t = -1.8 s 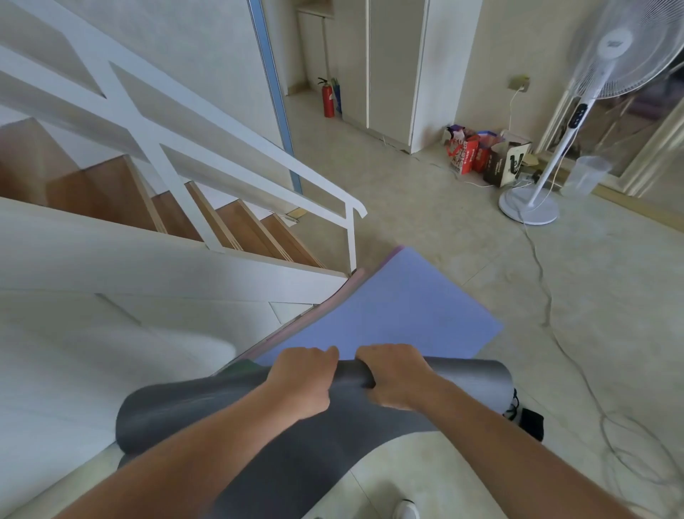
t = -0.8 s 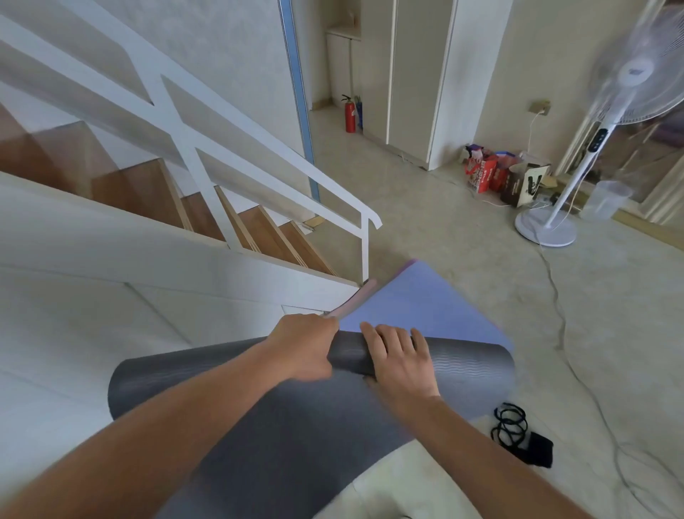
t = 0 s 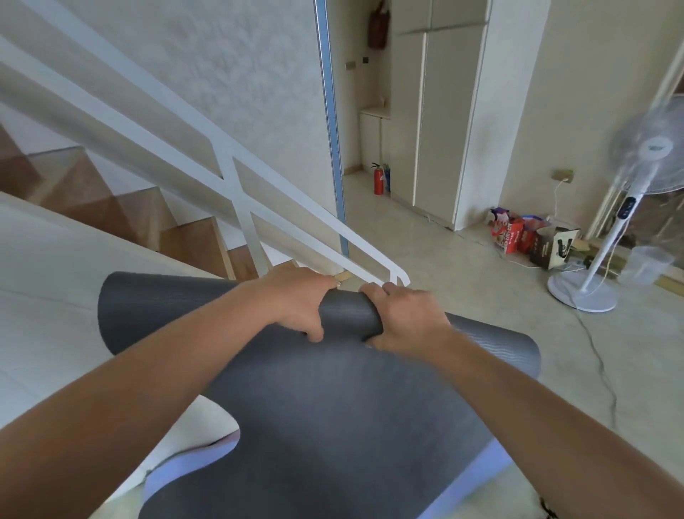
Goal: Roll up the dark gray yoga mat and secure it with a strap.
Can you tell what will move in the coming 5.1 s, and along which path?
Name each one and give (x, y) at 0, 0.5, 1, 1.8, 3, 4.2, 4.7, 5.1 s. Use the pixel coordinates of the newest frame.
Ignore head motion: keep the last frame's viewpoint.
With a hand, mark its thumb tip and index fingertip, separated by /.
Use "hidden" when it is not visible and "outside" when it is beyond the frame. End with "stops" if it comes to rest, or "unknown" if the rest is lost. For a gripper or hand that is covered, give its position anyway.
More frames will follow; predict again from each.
dark gray yoga mat: (326, 369) (316, 384) (324, 431) (331, 466) outside (221, 312) (266, 436) (283, 467)
left hand: (321, 339)/(329, 297) (308, 373)/(313, 333) (314, 405)/(330, 368) (323, 441)/(350, 406) outside/(209, 478) (217, 302)/(206, 262) (259, 430)/(248, 390) (269, 506)/(281, 406)
right hand: (365, 339)/(364, 291) (360, 387)/(351, 313) (356, 445)/(356, 361) (369, 486)/(386, 405) outside/(239, 464) (258, 277)/(224, 232) (304, 429)/(275, 371) (316, 463)/(291, 420)

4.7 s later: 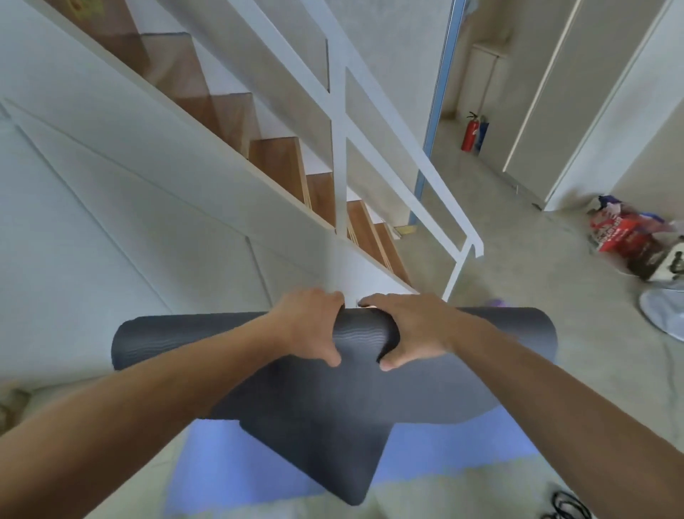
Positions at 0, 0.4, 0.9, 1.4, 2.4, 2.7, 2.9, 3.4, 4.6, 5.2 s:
dark gray yoga mat: (342, 367) (347, 398) (339, 392) (342, 391) (342, 364) (351, 369) (332, 371) (355, 395) (374, 391) (379, 390)
left hand: (337, 360)/(330, 318) (330, 427)/(352, 342) (319, 425)/(345, 344) (326, 407)/(344, 336) (340, 361)/(355, 312) (339, 369)/(380, 294) (329, 363)/(345, 311) (333, 394)/(360, 328) (351, 401)/(381, 323) (355, 398)/(381, 322)
right hand: (382, 374)/(359, 308) (383, 407)/(361, 358) (379, 411)/(359, 363) (386, 396)/(359, 343) (391, 385)/(381, 306) (392, 374)/(382, 318) (387, 396)/(372, 301) (392, 394)/(367, 330) (412, 391)/(389, 333) (412, 392)/(392, 335)

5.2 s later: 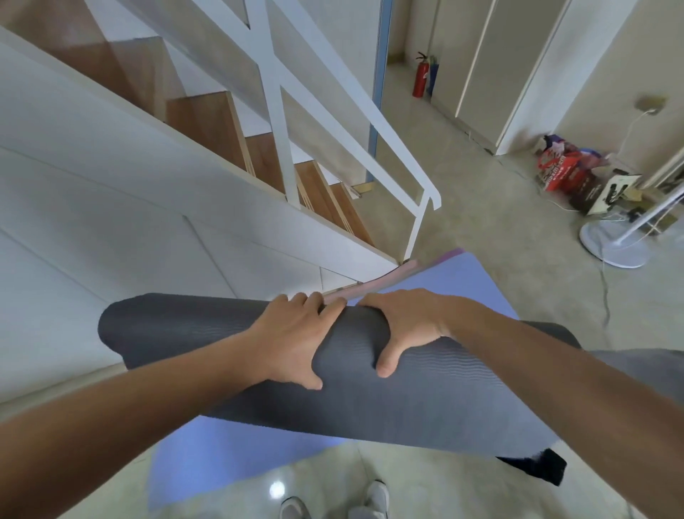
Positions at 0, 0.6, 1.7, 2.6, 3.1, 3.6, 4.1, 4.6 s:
dark gray yoga mat: (342, 372) (334, 380) (324, 403) (336, 421) (348, 339) (348, 298) (335, 244) (329, 294)
left hand: (318, 383)/(339, 298) (308, 395)/(351, 301) (315, 408)/(337, 325) (345, 437)/(357, 330) (344, 348)/(327, 278) (355, 346)/(329, 279) (350, 176)/(290, 124) (267, 272)/(292, 258)
right hand: (376, 372)/(351, 311) (375, 372)/(354, 316) (390, 415)/(355, 330) (401, 404)/(362, 340) (374, 305)/(400, 272) (389, 234)/(397, 225) (305, 288)/(372, 221) (314, 329)/(343, 244)

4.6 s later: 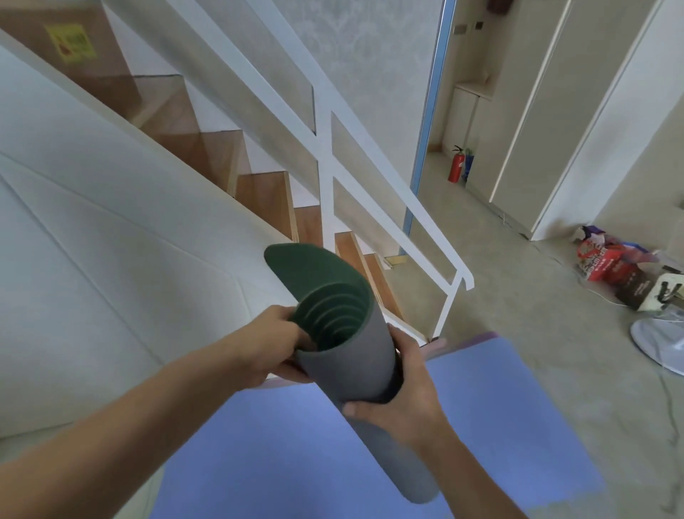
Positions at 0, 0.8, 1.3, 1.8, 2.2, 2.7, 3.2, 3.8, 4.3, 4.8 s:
dark gray yoga mat: (361, 375) (356, 413) (354, 437) (354, 416) (356, 429) (357, 422) (354, 418) (354, 411) (361, 412) (391, 422)
left hand: (307, 346)/(331, 336) (334, 403)/(344, 350) (340, 415)/(330, 413) (352, 396)/(341, 405) (357, 414)/(344, 418) (359, 406)/(350, 409) (348, 411)/(354, 406) (337, 409)/(333, 416) (353, 406)/(352, 419) (383, 412)/(384, 419)
right hand: (344, 410)/(378, 327) (384, 406)/(368, 388) (372, 428)/(358, 413) (353, 389)/(370, 383) (364, 400)/(371, 411) (351, 397)/(365, 382) (346, 419)/(364, 389) (345, 404)/(352, 384) (348, 409)/(355, 385) (361, 438)/(391, 396)

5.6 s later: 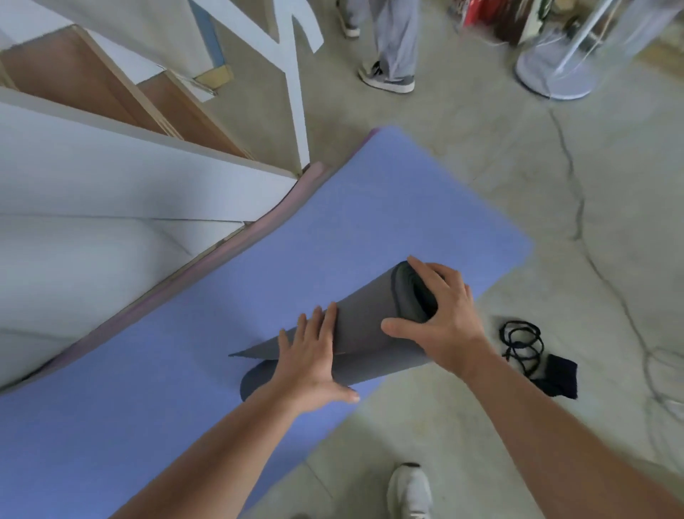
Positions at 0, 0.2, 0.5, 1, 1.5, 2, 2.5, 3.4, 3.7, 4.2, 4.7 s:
dark gray yoga mat: (347, 337) (402, 322) (410, 314) (388, 325) (390, 331) (407, 329) (410, 329) (380, 322) (333, 308) (284, 336) (288, 329)
wide black strap: (557, 379) (557, 379) (557, 379) (557, 379) (557, 379) (557, 379) (555, 379) (486, 333) (435, 316) (364, 323) (368, 322)
left hand: (360, 393)/(329, 301) (408, 351)/(395, 288) (433, 329)/(434, 287) (447, 313)/(443, 303) (438, 366)/(443, 322) (448, 353)/(447, 314) (441, 360)/(453, 309) (440, 329)/(444, 302) (387, 308)/(388, 260) (333, 324)/(322, 280) (334, 321)/(329, 274)
right hand: (383, 324)/(405, 256) (453, 297)/(464, 250) (487, 300)/(491, 283) (487, 329)/(484, 325) (492, 324)/(486, 317) (518, 351)/(527, 344) (545, 386)/(539, 385) (447, 331)/(442, 328) (413, 310)/(413, 312) (365, 345)/(369, 341) (388, 346)/(399, 354)

